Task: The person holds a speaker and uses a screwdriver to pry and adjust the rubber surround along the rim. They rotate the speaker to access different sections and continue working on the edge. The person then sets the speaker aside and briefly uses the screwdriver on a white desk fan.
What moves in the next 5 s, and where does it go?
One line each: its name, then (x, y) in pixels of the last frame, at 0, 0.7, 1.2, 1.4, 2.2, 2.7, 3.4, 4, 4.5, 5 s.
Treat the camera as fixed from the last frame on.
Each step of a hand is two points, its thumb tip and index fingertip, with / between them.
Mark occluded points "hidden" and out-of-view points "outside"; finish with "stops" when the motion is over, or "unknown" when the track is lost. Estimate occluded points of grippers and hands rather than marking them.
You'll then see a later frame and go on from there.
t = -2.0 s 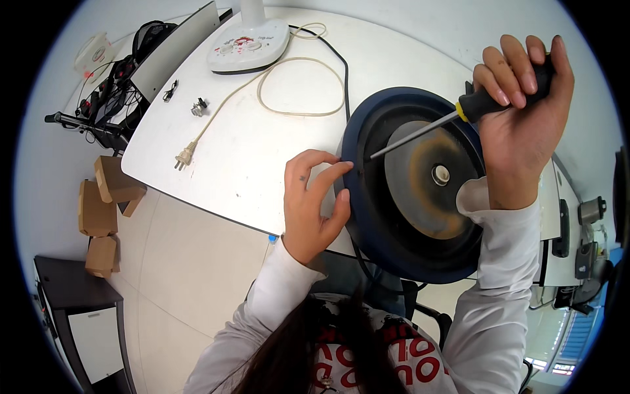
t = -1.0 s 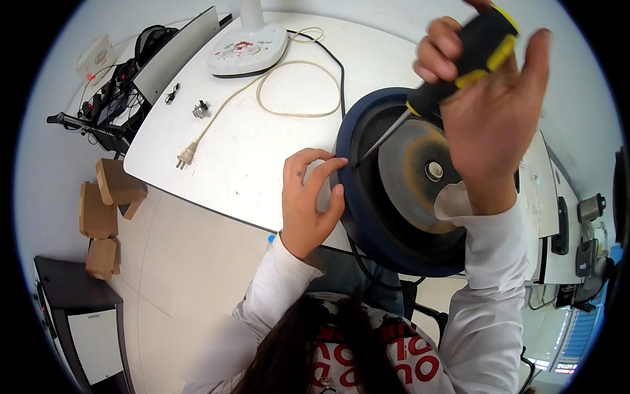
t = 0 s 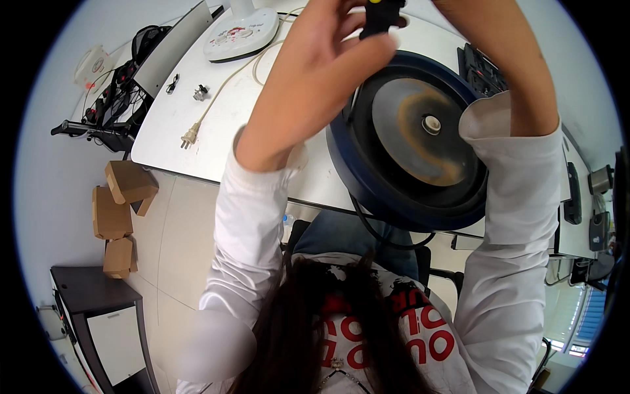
black and yellow screwdriver: (379, 25) (372, 30) (359, 44) (367, 18) (360, 61) (367, 20) (355, 23) (361, 54) (355, 50) (363, 47)
left hand: (379, 33)/outside (416, 25)/(403, 27) (408, 8)/(382, 20) (404, 19)/(397, 31) (411, 15)/(398, 26) (411, 12)/(408, 22) (395, 23)/(386, 27) (408, 26)/(395, 35) (371, 15)/(366, 42) (330, 106)/(333, 112)

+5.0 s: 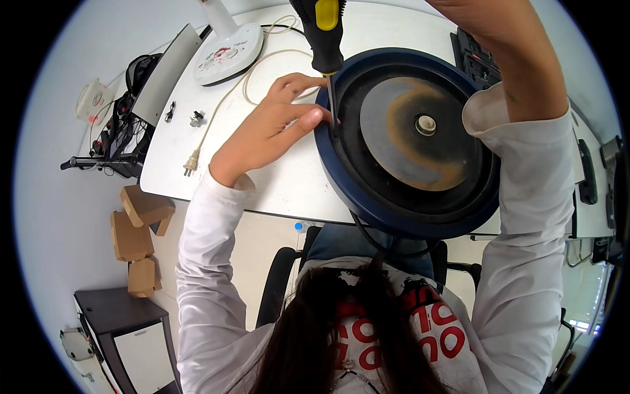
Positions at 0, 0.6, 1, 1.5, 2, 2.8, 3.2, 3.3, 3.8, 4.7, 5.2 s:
black and yellow screwdriver: (328, 59) (369, 71) (356, 85) (349, 79) (593, 123) (554, 250) (549, 243) (548, 241) (546, 242) (543, 245) (541, 243)
left hand: (322, 118)/(329, 121) (337, 132)/(337, 123) (334, 138)/(339, 125) (336, 142)/(341, 114) (388, 138)/(402, 117) (395, 155)/(419, 129) (399, 164)/(426, 131) (399, 165)/(426, 132) (399, 165)/(425, 133) (407, 138)/(422, 122) (410, 136)/(423, 129)
right hand: outside outside (337, 63)/outside (353, 13)/outside unknown

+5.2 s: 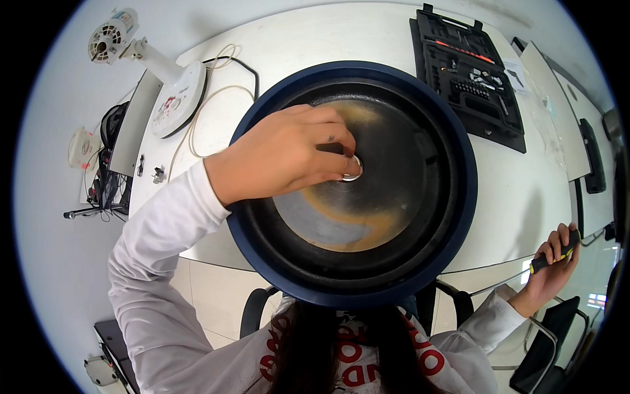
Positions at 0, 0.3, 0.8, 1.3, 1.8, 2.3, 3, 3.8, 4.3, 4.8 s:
black and yellow screwdriver: (535, 265) (536, 265) (536, 264) (535, 261) (533, 260) (532, 260) (515, 265) (469, 274) (455, 222) (444, 223)
round dark blue speaker-like appliance: (351, 180) (351, 180) (351, 180) (351, 180) (351, 180) (351, 180) (351, 180) (332, 190) (334, 118) (323, 118)
left hand: (336, 180)/(353, 169) (330, 171)/(353, 166) (322, 171)/(348, 166) (317, 197)/(344, 171) (313, 217)/(346, 176) (321, 182)/(341, 159) (303, 201)/(323, 165) (277, 261)/(227, 179) (253, 163)/(236, 117) (236, 172)/(225, 131)
right hand: (576, 244)/(573, 226) (575, 243)/(572, 226) (574, 243)/(572, 225) (573, 241)/(571, 224) (572, 240)/(569, 222) (570, 238)/(567, 221) (550, 234)/(542, 218) (464, 235)/(468, 217) (424, 163)/(431, 166) (404, 166)/(409, 162)

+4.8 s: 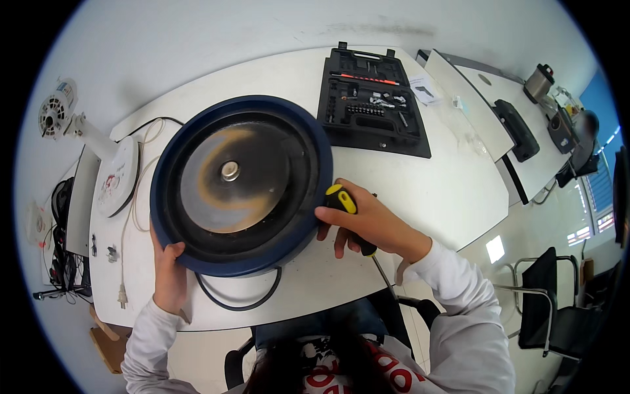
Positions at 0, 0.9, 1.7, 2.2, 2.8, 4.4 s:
black and yellow screwdriver: (367, 246) (427, 143) (443, 168) (448, 192) (440, 191) (412, 165)
round dark blue speaker-like appliance: (240, 183) (234, 185) (228, 146) (231, 117) (229, 104) (229, 104)
open black tool case: (370, 98) (368, 98) (377, 118) stops
left hand: (179, 244)/(163, 207) (253, 297)/(243, 261) (238, 237)/(235, 183) (247, 186)/(248, 131) (326, 172)/(342, 145) (348, 167)/(353, 157)
right hand: (314, 210)/(324, 203) (397, 139)/(395, 124) (423, 168)/(422, 154) (423, 186)/(419, 169) (419, 187)/(415, 172) (385, 163)/(381, 149)

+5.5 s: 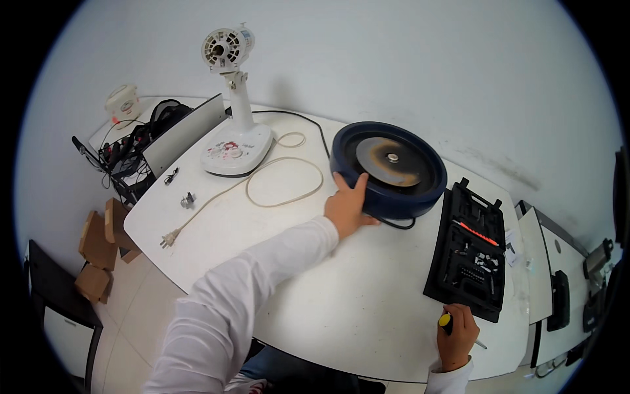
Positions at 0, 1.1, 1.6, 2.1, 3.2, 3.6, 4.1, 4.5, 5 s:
black and yellow screwdriver: (458, 331) (458, 331) (457, 329) (456, 326) (460, 323) (465, 325) (466, 324) (470, 333) (496, 390)
round dark blue speaker-like appliance: (388, 168) (409, 162) (383, 151) stops
white desk fan without blades: (241, 126) (241, 126) (241, 126) (245, 126) (293, 194) (344, 229) (374, 243) (383, 242) (377, 244)
left hand: (376, 224)/(364, 172) (368, 187)/(375, 142) (257, 161)/(233, 135) (260, 168)/(239, 147) (282, 276)/(282, 230) (320, 312)/(331, 272) (361, 325)/(370, 287) (368, 331)/(382, 293) (358, 333)/(366, 296)
right hand: (442, 322)/(447, 310) (440, 324)/(443, 315) (435, 323)/(441, 309) (440, 322)/(442, 311) (440, 309)/(445, 301) (447, 310)/(452, 301) (447, 311)/(455, 298) (453, 313)/(467, 304) outside

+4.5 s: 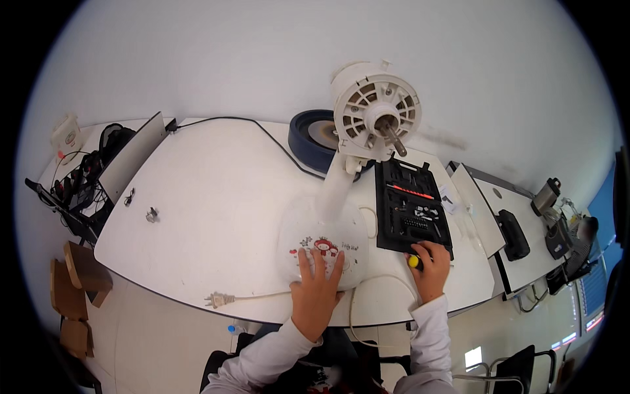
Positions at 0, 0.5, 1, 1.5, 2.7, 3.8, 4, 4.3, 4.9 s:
black and yellow screwdriver: (429, 270) (471, 296) (436, 272) (442, 311) (422, 286) (405, 265) (404, 266) (414, 261) (423, 241)
left hand: (341, 291)/(341, 253) (333, 294)/(328, 258) stops
right hand: (408, 258)/(417, 246) (453, 327)/(490, 298) (449, 339)/(470, 320) (447, 335)/(469, 321) (397, 316)/(427, 336) (384, 320)/(396, 336) (385, 321)/(391, 335) (386, 325)/(407, 331) (412, 347)/(454, 321)

